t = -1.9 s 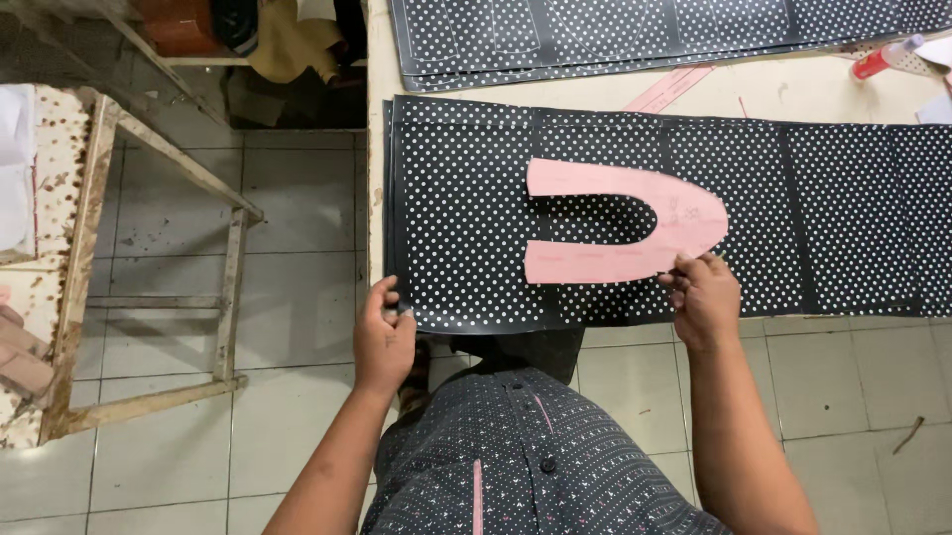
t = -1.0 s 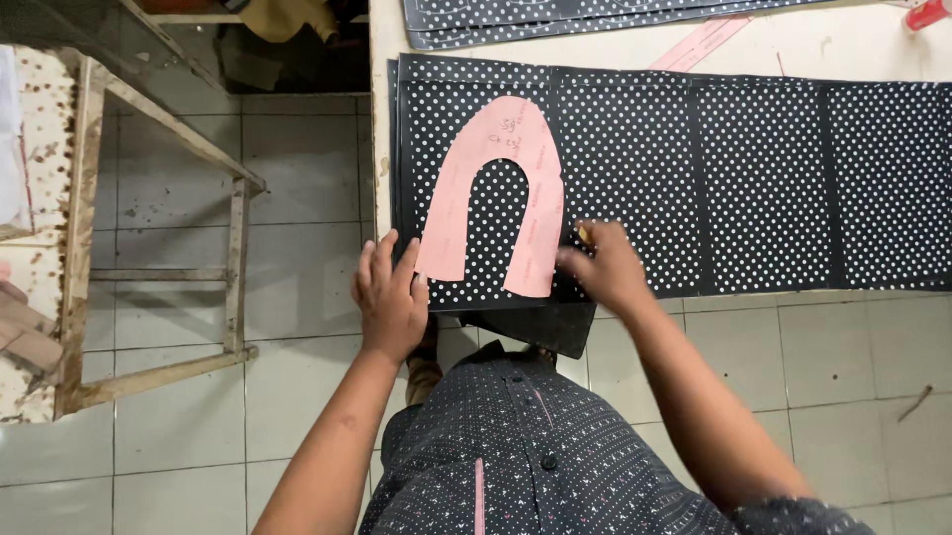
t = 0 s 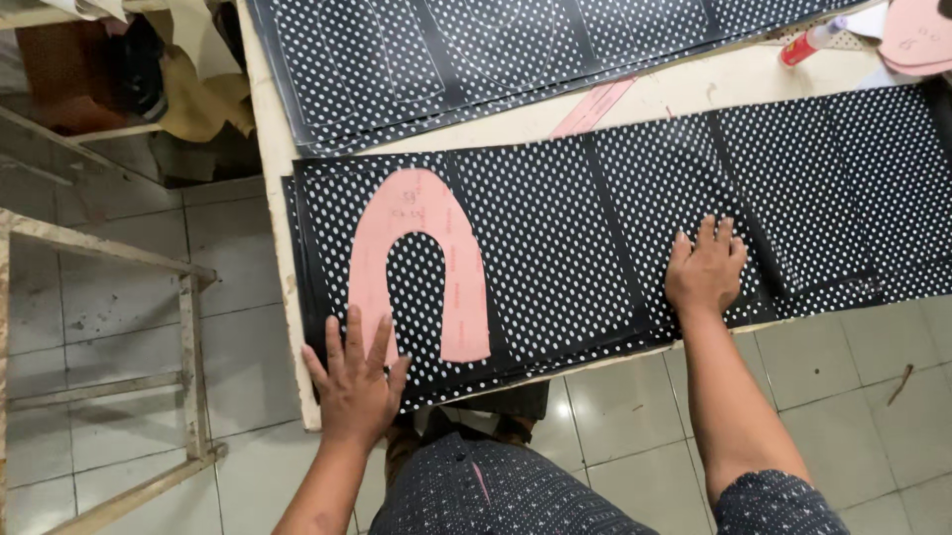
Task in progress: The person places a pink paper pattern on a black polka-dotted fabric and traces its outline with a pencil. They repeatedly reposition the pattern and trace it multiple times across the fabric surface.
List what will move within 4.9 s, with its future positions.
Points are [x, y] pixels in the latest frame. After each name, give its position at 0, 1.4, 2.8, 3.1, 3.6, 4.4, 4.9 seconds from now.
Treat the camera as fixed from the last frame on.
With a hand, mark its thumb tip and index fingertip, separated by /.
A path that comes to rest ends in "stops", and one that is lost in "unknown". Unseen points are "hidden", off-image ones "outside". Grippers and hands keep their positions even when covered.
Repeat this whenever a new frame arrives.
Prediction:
left hand: [406, 360]/[387, 316] [347, 365]/[345, 329] [368, 367]/[357, 331] stops
right hand: [677, 229]/[711, 208] [490, 331]/[491, 292] [490, 343]/[488, 308] stops

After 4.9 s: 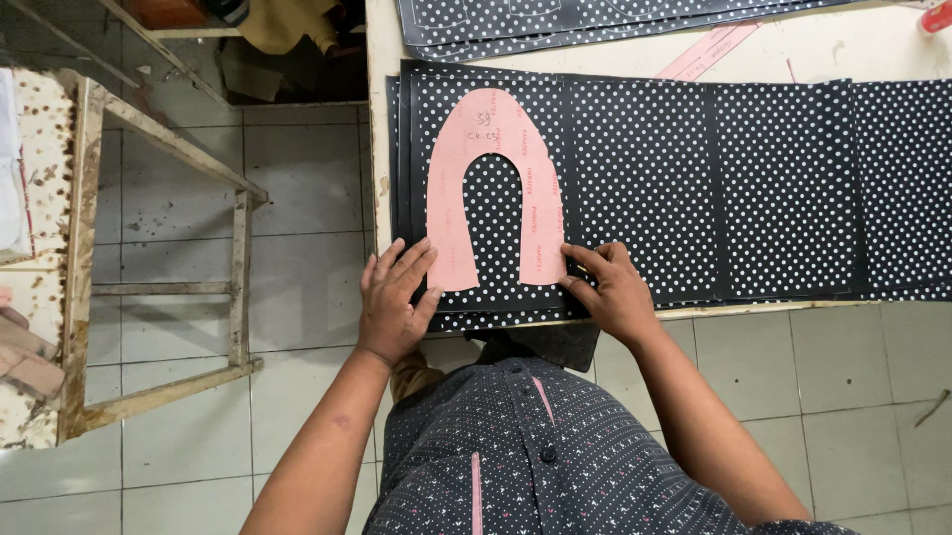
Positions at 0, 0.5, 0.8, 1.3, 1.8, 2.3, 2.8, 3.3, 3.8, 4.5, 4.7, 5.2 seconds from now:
left hand: [439, 291]/[434, 253] [438, 290]/[434, 253] [439, 280]/[435, 255] [443, 270]/[438, 229] [441, 269]/[438, 232] [448, 275]/[438, 233] [446, 272]/[438, 234] [446, 271]/[439, 234] [445, 274]/[439, 236] [446, 270]/[439, 233] stops
right hand: [565, 282]/[567, 250] [566, 282]/[568, 253] [567, 279]/[570, 254] [564, 271]/[573, 227] [563, 271]/[568, 228] [561, 276]/[568, 229] [561, 276]/[569, 229] [562, 275]/[569, 227] [566, 270]/[569, 228] stops

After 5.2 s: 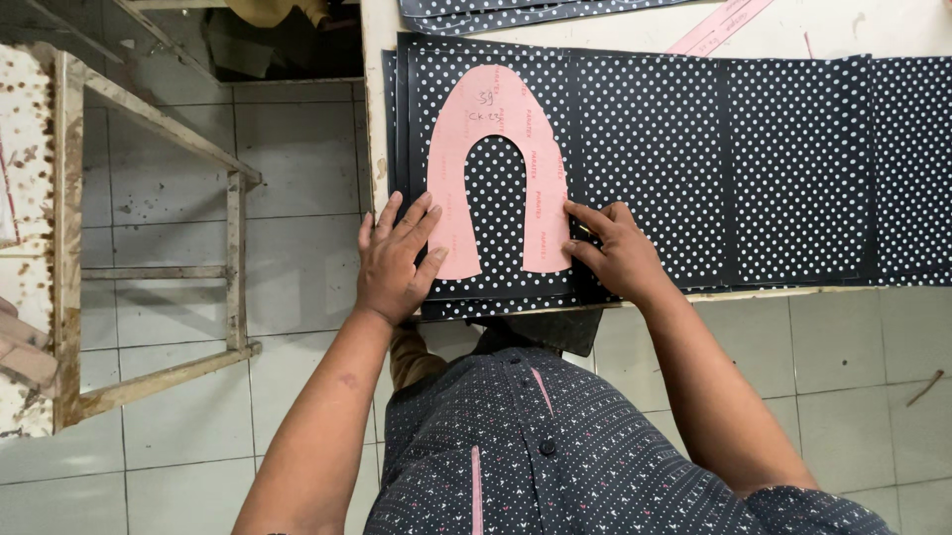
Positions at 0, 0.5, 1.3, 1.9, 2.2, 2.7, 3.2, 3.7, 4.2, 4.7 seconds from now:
left hand: [443, 250]/[438, 210] [443, 251]/[438, 212] [446, 250]/[435, 211] [451, 254]/[439, 216] [448, 251]/[436, 214] [444, 248]/[437, 213] [445, 249]/[437, 212] [444, 249]/[434, 211] [445, 249]/[441, 219] [543, 249]/[509, 187]

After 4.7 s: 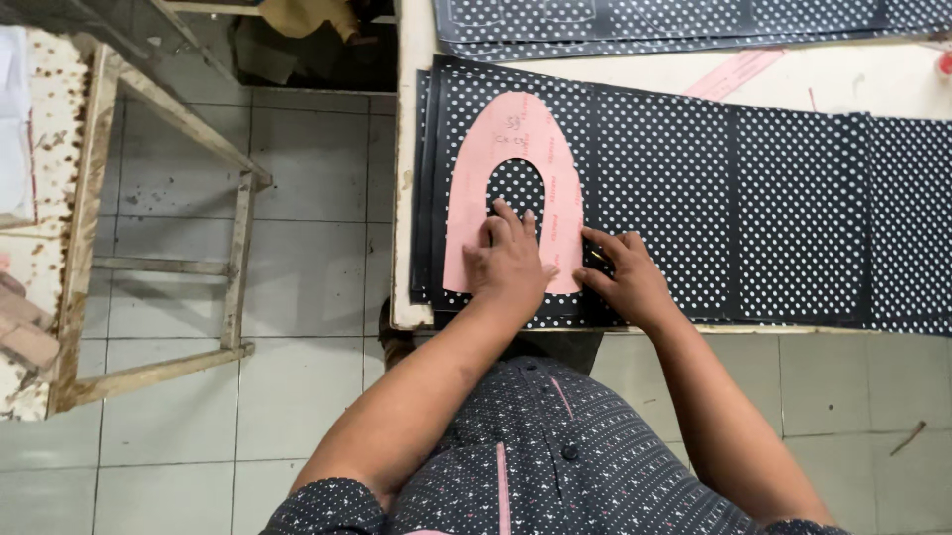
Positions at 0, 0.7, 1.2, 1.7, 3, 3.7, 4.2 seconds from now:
left hand: [554, 272]/[527, 210] [448, 246]/[439, 215] [445, 250]/[448, 220] [467, 290]/[455, 228] [467, 294]/[451, 246] stops
right hand: [579, 275]/[588, 232] [582, 271]/[590, 230] [582, 271]/[586, 229] [572, 296]/[583, 227] [565, 285]/[581, 223] stops

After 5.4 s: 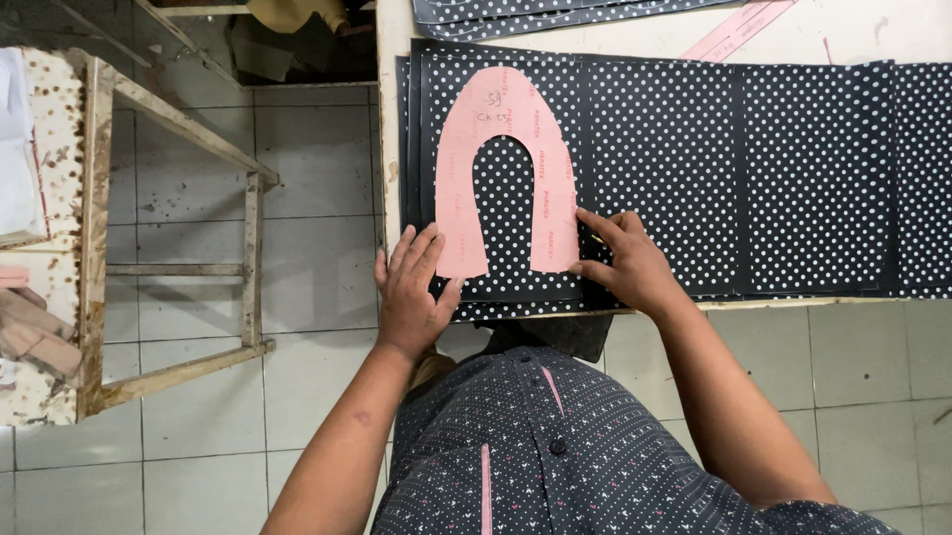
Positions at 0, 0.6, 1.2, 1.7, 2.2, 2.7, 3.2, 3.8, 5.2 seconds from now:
small yellowish pencil: hidden [598, 236] [599, 236] hidden hidden hidden [581, 149] hidden hidden
left hand: [459, 282]/[441, 239] [459, 274]/[444, 235] [462, 276]/[447, 237] [461, 278]/[447, 237] [458, 278]/[447, 239] [451, 266]/[446, 244] [460, 182]/[456, 144] stops
right hand: [574, 271]/[581, 214] [574, 264]/[581, 213] [577, 265]/[583, 224] [578, 267]/[583, 227] [579, 264]/[584, 227] [537, 169]/[530, 140] [553, 172]/[557, 139] [567, 181]/[576, 150] [566, 184]/[574, 155]

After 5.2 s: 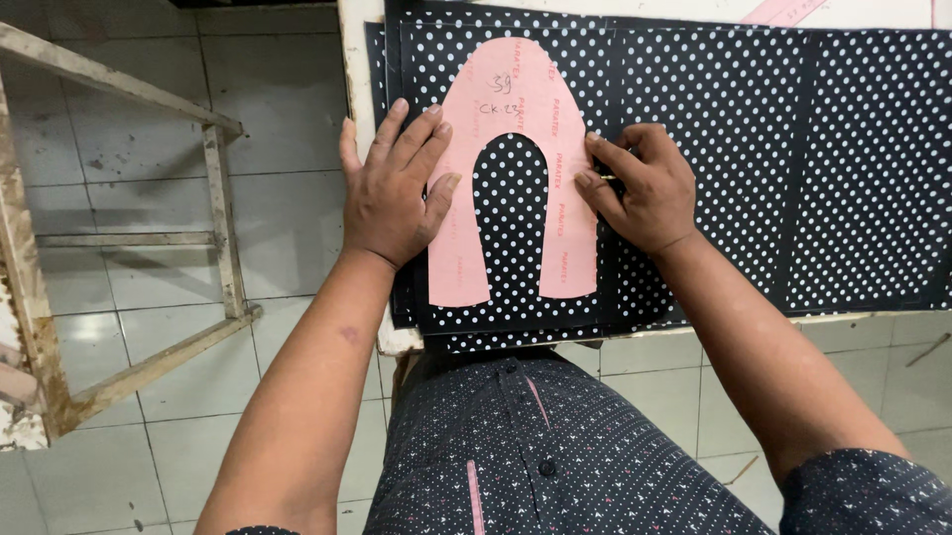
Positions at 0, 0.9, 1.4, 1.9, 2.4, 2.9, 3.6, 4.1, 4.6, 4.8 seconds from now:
small yellowish pencil: hidden hidden [529, 154] [424, 280] [424, 253] [444, 55] [561, 58] [606, 202] [604, 285] [604, 288]
left hand: [454, 176]/[446, 133] [553, 209]/[478, 150] [552, 201]/[502, 148] [566, 192]/[497, 127] [562, 198]/[541, 146] [557, 204]/[550, 152] [557, 202]/[553, 152] [554, 203]/[550, 154] [589, 232]/[550, 153] [590, 233]/[551, 152]
right hand: [580, 176]/[593, 140] [571, 167]/[583, 129] [522, 167]/[512, 146] [411, 290]/[421, 277] [422, 242]/[424, 248] [405, 39]/[421, 35] [545, 39]/[553, 34] [610, 205]/[612, 204] [614, 294]/[615, 289] [614, 297]/[615, 291]

